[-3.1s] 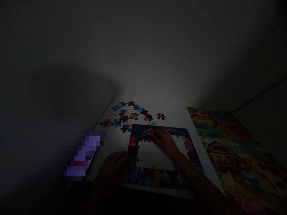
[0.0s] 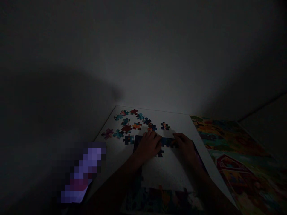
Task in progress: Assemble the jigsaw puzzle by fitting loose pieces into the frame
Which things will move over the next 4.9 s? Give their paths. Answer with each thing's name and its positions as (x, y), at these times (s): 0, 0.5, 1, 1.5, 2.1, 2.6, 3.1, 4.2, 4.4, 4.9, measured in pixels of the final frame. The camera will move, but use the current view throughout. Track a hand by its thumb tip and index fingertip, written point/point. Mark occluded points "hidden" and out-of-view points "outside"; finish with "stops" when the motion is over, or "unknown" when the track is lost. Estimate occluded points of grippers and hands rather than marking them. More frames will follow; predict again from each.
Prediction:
orange and yellow puzzle piece: (137, 126) (137, 126) (136, 127) (142, 120) (172, 132) (171, 134) (170, 132) (176, 128) stops
left hand: (160, 144)/(161, 139) (161, 145)/(162, 140) (160, 145)/(161, 137) (156, 141)/(160, 139) (154, 140)/(160, 140) (153, 140)/(159, 139) (142, 134)/(142, 132) (159, 144)/(159, 139) (154, 138)/(155, 134) (147, 135)/(149, 130)
right hand: (174, 136)/(173, 136) (166, 134)/(165, 134) (138, 132)/(139, 127) (143, 123)/(146, 121) (176, 132)/(174, 127) (174, 133)/(173, 128) (175, 132)/(174, 127) (176, 132)/(176, 129) (176, 133)/(174, 129) (174, 135)/(171, 131)

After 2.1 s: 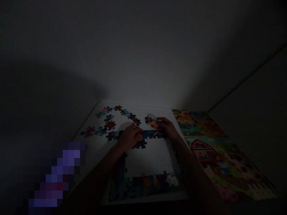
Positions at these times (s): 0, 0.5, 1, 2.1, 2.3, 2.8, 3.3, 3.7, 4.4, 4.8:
blue puzzle piece with orange stripes: (148, 119) (148, 119) (148, 119) (148, 119) (148, 119) (148, 119) (149, 120) (153, 132) (150, 142) (150, 143)
left hand: (137, 134)/(144, 133) (137, 133)/(142, 132) (125, 129)/(126, 127) (142, 136)/(143, 132) (137, 132)/(139, 128) (131, 130)/(133, 124) (142, 136)/(145, 130) (146, 152)/(148, 136) (146, 149)/(148, 137) (146, 149)/(147, 137)
right hand: (157, 124)/(156, 120) (156, 125)/(155, 121) (156, 124)/(156, 120) (158, 124)/(158, 121) (158, 125)/(157, 122) (157, 127)/(154, 124) (148, 125)/(149, 118) (151, 130)/(153, 128) (150, 141)/(149, 141) (150, 142)/(148, 141)

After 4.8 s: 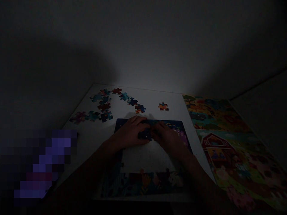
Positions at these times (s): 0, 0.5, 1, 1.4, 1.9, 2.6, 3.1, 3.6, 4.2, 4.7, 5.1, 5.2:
navy blue puzzle piece: (132, 102) (132, 102) (132, 102) (132, 102) (132, 102) (132, 102) (132, 102) (132, 102) (135, 101) (148, 115) (162, 130) (161, 131)
left hand: (147, 140)/(150, 127) (147, 140)/(150, 128) (147, 139)/(152, 128) (146, 139)/(153, 129) (150, 141)/(153, 130) (152, 140)/(156, 129) (154, 142)/(154, 125) (151, 135)/(153, 127) (145, 129)/(147, 123) (142, 126)/(146, 122) (149, 132)/(151, 126) (151, 136)/(153, 127)
right hand: (152, 133)/(150, 132) (160, 127)/(156, 127) (163, 126)/(158, 126) (163, 125)/(159, 123) (181, 115)/(180, 112) (173, 116)/(171, 115) (160, 115)/(158, 113) (129, 104)/(137, 100) (133, 106)/(136, 100) unknown

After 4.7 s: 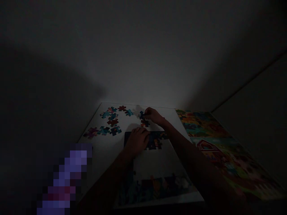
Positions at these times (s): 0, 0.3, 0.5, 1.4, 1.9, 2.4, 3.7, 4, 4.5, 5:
navy blue puzzle piece: (152, 127) (165, 138) (165, 139) (165, 136) (131, 125) hidden (132, 125) stops
dark teal puzzle piece: (113, 116) (113, 116) (113, 116) (113, 116) (113, 116) (113, 116) (112, 119) (108, 123) stops
left hand: (148, 136)/(150, 133) (154, 142)/(155, 136) (156, 144)/(157, 137) (157, 146)/(157, 135) (157, 146)/(155, 137) (154, 147)/(155, 137) (152, 144)/(153, 137) stops

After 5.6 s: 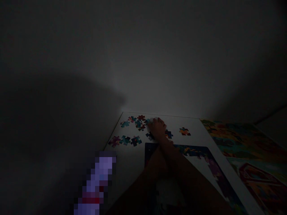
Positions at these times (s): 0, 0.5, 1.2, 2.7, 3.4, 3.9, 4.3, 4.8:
red puzzle piece: (141, 118) (141, 118) (142, 118) (191, 154) (184, 132) (170, 126) stops
left hand: (177, 162)/(178, 149) (177, 162)/(178, 149) (180, 160)/(182, 146) (180, 163)/(179, 148) (182, 167)/(180, 149) (183, 165)/(180, 151) (175, 154)/(174, 146) (172, 153)/(172, 141)
right hand: (150, 123)/(153, 119) (137, 131)/(137, 125) (140, 121)/(143, 116) (193, 156)/(193, 156) (184, 132)/(185, 132) (179, 132)/(177, 130) (179, 133)/(177, 132) (152, 132)/(148, 131)

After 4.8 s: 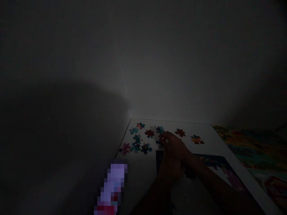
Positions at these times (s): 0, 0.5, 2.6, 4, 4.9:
navy blue puzzle piece: (160, 143) (164, 144) (164, 144) (165, 139) (164, 141)
left hand: (185, 162)/(184, 149) (184, 161)/(184, 155) (154, 148)/(156, 136) (153, 143)/(155, 136) (153, 143)/(158, 137)

